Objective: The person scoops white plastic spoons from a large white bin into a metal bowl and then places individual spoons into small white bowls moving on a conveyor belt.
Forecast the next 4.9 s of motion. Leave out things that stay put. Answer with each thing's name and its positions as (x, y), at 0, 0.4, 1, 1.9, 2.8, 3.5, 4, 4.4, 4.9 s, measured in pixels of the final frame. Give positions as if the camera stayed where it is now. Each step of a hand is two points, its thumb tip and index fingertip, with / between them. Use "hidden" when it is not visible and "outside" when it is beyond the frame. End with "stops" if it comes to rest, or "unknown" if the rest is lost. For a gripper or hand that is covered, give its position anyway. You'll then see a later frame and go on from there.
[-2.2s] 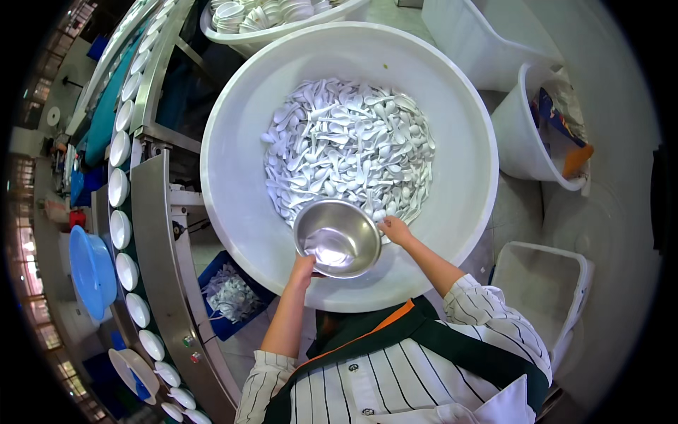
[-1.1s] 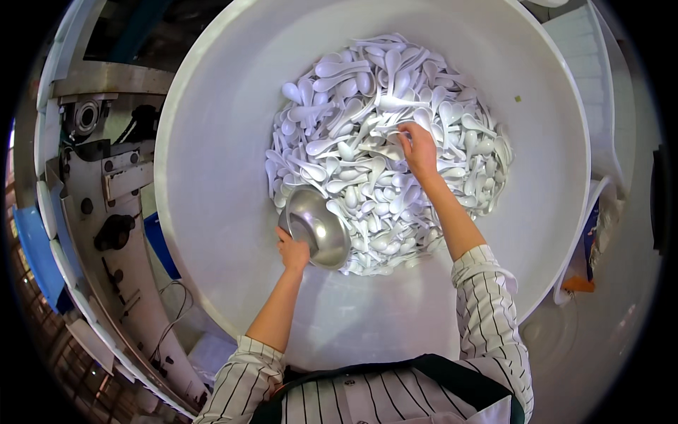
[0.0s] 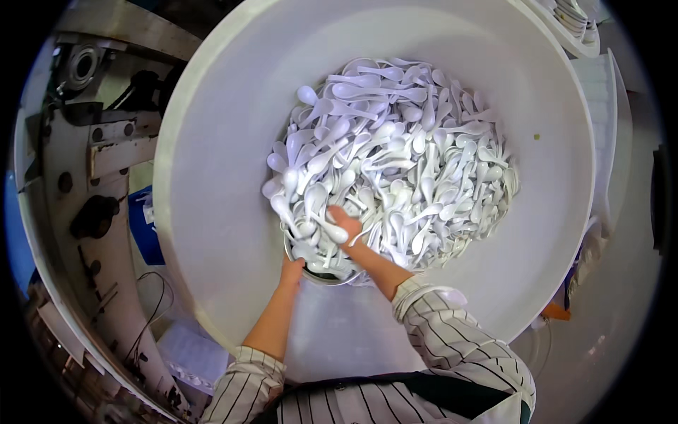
metal bowl: (322, 246) (381, 240) (240, 355) (147, 379) (129, 379) (128, 369) stops
white plastic spoon: hidden hidden hidden hidden (116, 401) (113, 408) (87, 350) outside outside
white plastic spoon: hidden hidden hidden hidden hidden hidden (60, 306) (67, 304) (80, 348)
left hand: (301, 257)/(289, 237) (341, 253)/(344, 229) (210, 406)/(207, 397) (165, 409)/(158, 396) (117, 382)/(115, 381) (119, 373)/(116, 372) (98, 329)/(99, 329) (108, 365)/(107, 361) (123, 374)/(122, 370)
right hand: (324, 221)/(329, 209) (410, 279)/(416, 258) (348, 351)/(347, 326) (77, 376)/(72, 375) (95, 366)/(93, 362) (96, 351)/(90, 349) (61, 294)/(56, 297) (60, 283)/(48, 289) (101, 353)/(94, 351)

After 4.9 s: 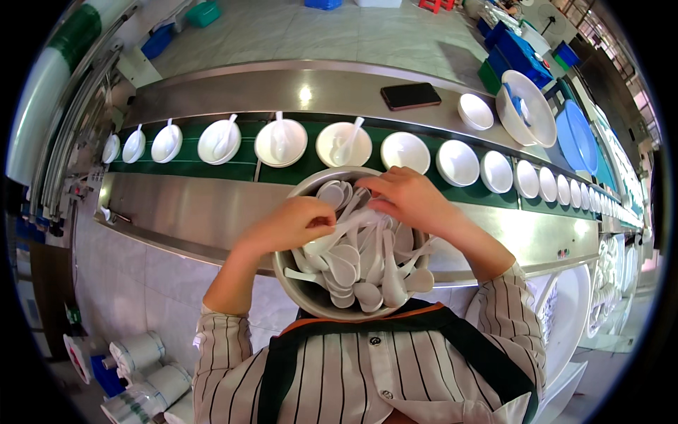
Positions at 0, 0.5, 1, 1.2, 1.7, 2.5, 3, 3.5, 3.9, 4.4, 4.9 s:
white plastic spoon: (333, 233) (359, 140) (321, 133) (321, 133) (321, 133) (321, 133) (321, 133) hidden hidden hidden hidden
white plastic spoon: (355, 201) (376, 208) (394, 148) (188, 120) (188, 120) (188, 120) (188, 120) (188, 120) hidden hidden hidden
white plastic spoon: hidden hidden (346, 196) (331, 203) (316, 176) (293, 133) (293, 133) (293, 133) (293, 133) hidden hidden
white plastic spoon: hidden hidden hidden (398, 126) (382, 136) (358, 139) (358, 139) (358, 139) (358, 139) (358, 139) hidden
white plastic spoon: hidden hidden hidden hidden hidden (416, 146) (303, 132) stops
white plastic spoon: hidden hidden hidden hidden hidden hidden (319, 192) (311, 172) (281, 124) (179, 132) (179, 132)
white plastic spoon: hidden hidden hidden hidden hidden hidden (392, 188) (397, 139) (339, 142) (296, 131) (217, 131)
white plastic spoon: hidden hidden hidden hidden hidden hidden (404, 198) (400, 170) (397, 151) (257, 133) (257, 133)
white plastic spoon: hidden hidden hidden hidden hidden hidden hidden hidden hidden (376, 204) (372, 144)
white plastic spoon: hidden hidden hidden hidden hidden hidden hidden hidden hidden (387, 210) (412, 147)
left hand: (330, 233)/(327, 227) (350, 143)/(347, 138) (341, 206)/(348, 193) (330, 203)/(341, 191) (365, 150)/(361, 147) (342, 179)/(341, 171) (324, 183)/(318, 168) (317, 175)/(316, 181) (284, 131)/(277, 128) (304, 137)/(293, 129) (333, 229)/(342, 218)
right hand: (375, 209)/(369, 189) (393, 206)/(394, 196) (394, 136)/(400, 131) (405, 114)/(416, 110) (394, 128)/(384, 122) (421, 162)/(416, 153) (404, 170)/(404, 166) (406, 119)/(405, 104) (400, 138)/(404, 119) (374, 191)/(365, 165) (414, 125)/(420, 108)

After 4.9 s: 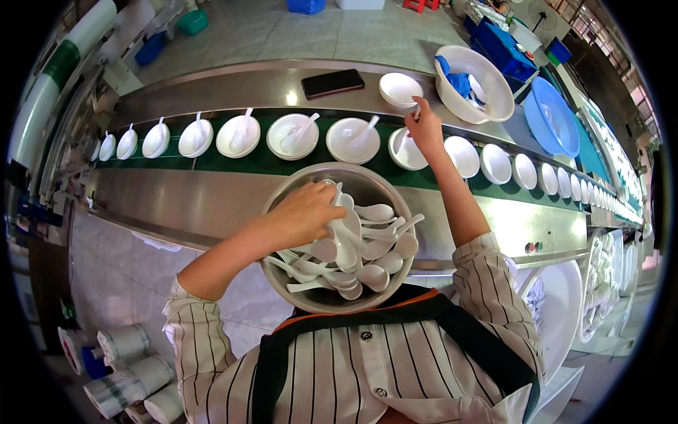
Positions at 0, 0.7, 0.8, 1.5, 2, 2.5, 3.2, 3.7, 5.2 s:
metal bowl: (338, 238) (338, 238) (338, 238) (338, 238) (338, 238) (338, 238) (338, 238) (338, 238) (412, 238)
white plastic spoon: (405, 140) (354, 136) (354, 136) (354, 136) (354, 136) (354, 136) hidden hidden hidden
white plastic spoon: (335, 201) (307, 139) (311, 138) (343, 126) (302, 131) (302, 131) (302, 131) (302, 131) hidden
white plastic spoon: hidden (338, 143) (341, 144) (408, 141) (355, 136) (355, 136) (355, 136) (355, 136) hidden
white plastic spoon: hidden hidden hidden hidden hidden (366, 133) (306, 131) (306, 131) hidden
white plastic spoon: hidden hidden hidden hidden hidden (358, 234) (374, 136) (374, 136) hidden
white plastic spoon: hidden hidden hidden hidden hidden hidden hidden (361, 163) (325, 133)
white plastic spoon: hidden hidden hidden hidden hidden hidden hidden (380, 184) (375, 137)
left hand: (327, 232)/(336, 220) (315, 132)/(317, 128) (322, 132)/(323, 128) (351, 131)/(347, 125) (342, 247)/(343, 237) (355, 124)/(356, 124) (333, 233)/(337, 224) (345, 175)/(352, 160) (420, 175)/(419, 170)
right hand: (406, 116)/(413, 99) (415, 187)/(406, 153) (399, 192)/(390, 147) (413, 154)/(412, 138) (381, 237)/(373, 218) (387, 227)/(382, 217) (359, 230)/(344, 211) (415, 194)/(411, 186) (427, 236)/(419, 232)

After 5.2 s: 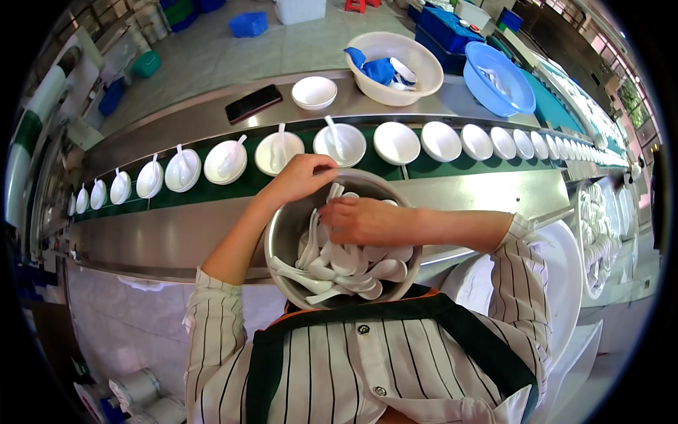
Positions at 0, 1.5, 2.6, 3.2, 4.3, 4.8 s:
metal bowl: (343, 241) (352, 239) (352, 239) (354, 239) (396, 238) (404, 236)
white plastic spoon: hidden (360, 120) hidden (246, 154) hidden hidden
white plastic spoon: hidden (344, 211) (349, 145) (349, 145) hidden hidden
white plastic spoon: hidden hidden (374, 120) (408, 130) (322, 142) (322, 142)
white plastic spoon: hidden hidden hidden hidden (470, 175) (443, 147)
white plastic spoon: hidden hidden hidden hidden (511, 144) (465, 127)
left hand: (334, 174)/(334, 170) (366, 193)/(365, 194) (362, 99)/(354, 101) (346, 175)/(342, 180) (382, 173)/(376, 174) (392, 175)/(378, 184)
right hand: (351, 235)/(340, 233) (365, 110)/(356, 107) (359, 124)/(357, 123) (401, 120)/(404, 123) (416, 160)/(414, 149) (422, 129)/(425, 133)

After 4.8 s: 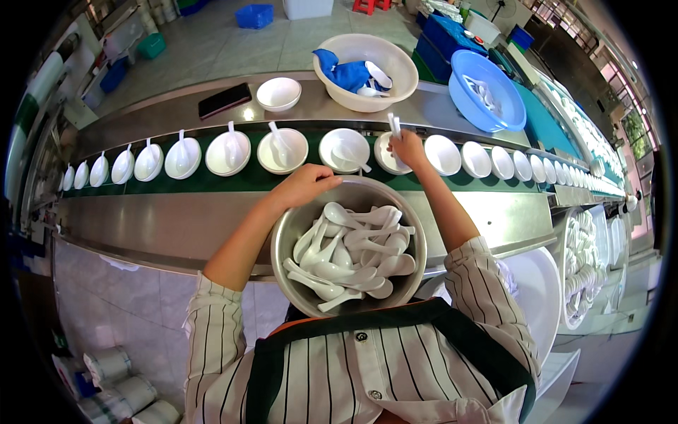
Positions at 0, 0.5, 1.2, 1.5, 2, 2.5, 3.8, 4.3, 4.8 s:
metal bowl: (349, 247) (378, 243) (395, 242) stops
white plastic spoon: (394, 132) (402, 147) (402, 147) (402, 147) (402, 147) hidden hidden hidden hidden
white plastic spoon: hidden (421, 142) (453, 153) (453, 153) (453, 153) (453, 153) hidden hidden hidden
white plastic spoon: hidden hidden hidden hidden (398, 144) (377, 129) (452, 65) hidden hidden
white plastic spoon: hidden hidden hidden hidden (444, 143) (407, 145) hidden hidden hidden
white plastic spoon: hidden hidden hidden hidden hidden (415, 143) (255, 146) stops
white plastic spoon: hidden hidden hidden hidden hidden hidden hidden (461, 220) (438, 182)
left hand: (340, 182)/(326, 191) (367, 181)/(351, 191) (385, 236)/(391, 217) (387, 237)/(386, 222) (406, 149)/(403, 153) (380, 139)/(370, 141) (438, 65)/(432, 69) (426, 238)/(420, 227) (406, 173)/(403, 178)
right hand: (389, 136)/(393, 140) (407, 132)/(412, 139) (406, 203)/(399, 197) (416, 220)/(412, 214) (439, 143)/(440, 146) (451, 149)/(453, 139) (434, 207)/(434, 206) (437, 133)/(438, 127) (442, 154)/(441, 137)

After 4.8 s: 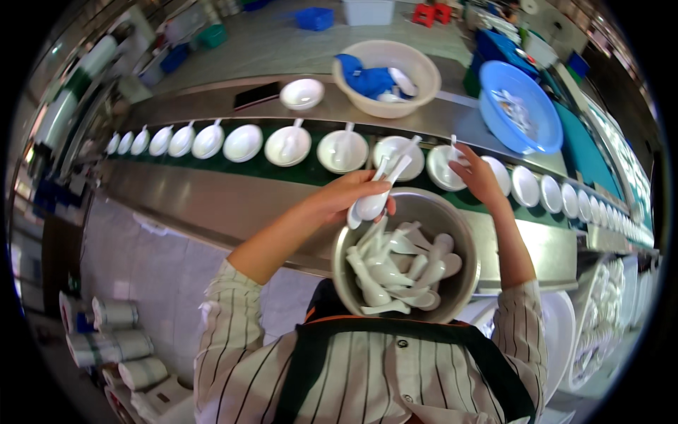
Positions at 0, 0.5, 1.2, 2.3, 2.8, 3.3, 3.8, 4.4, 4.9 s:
metal bowl: (406, 258) (385, 260) (376, 249) (376, 249) (376, 249) (376, 249) (384, 247) (450, 253) (474, 254)
white plastic spoon: (371, 191) (210, 133) (222, 136) hidden hidden hidden hidden hidden hidden
white plastic spoon: (452, 161) (354, 141) (354, 141) (354, 141) hidden hidden hidden hidden hidden
white plastic spoon: (386, 185) (389, 164) (392, 143) (384, 149) (384, 149) (384, 149) hidden hidden hidden
white plastic spoon: hidden hidden hidden (469, 163) (398, 147) (398, 147) (398, 147) (398, 147) hidden
white plastic spoon: hidden hidden hidden hidden (412, 209) (475, 154) (442, 158) stops
white plastic spoon: hidden hidden hidden hidden (413, 211) (490, 151) (484, 166) (516, 174) (516, 174)
left hand: (386, 182)/(387, 189) (221, 133)/(216, 137) (401, 138)/(394, 150) (388, 209)/(375, 194) (404, 197)/(405, 185) (422, 146)/(415, 126) (404, 185)/(402, 188) (470, 204)/(465, 190) (456, 272)/(460, 252)
right hand: (451, 170)/(454, 151) (382, 203)/(383, 199) (381, 272)/(375, 244) (463, 168)/(470, 159) (439, 177)/(434, 153) (451, 156)/(458, 151) (469, 161)/(480, 160) (503, 165)/(504, 161) (486, 276)/(482, 253)

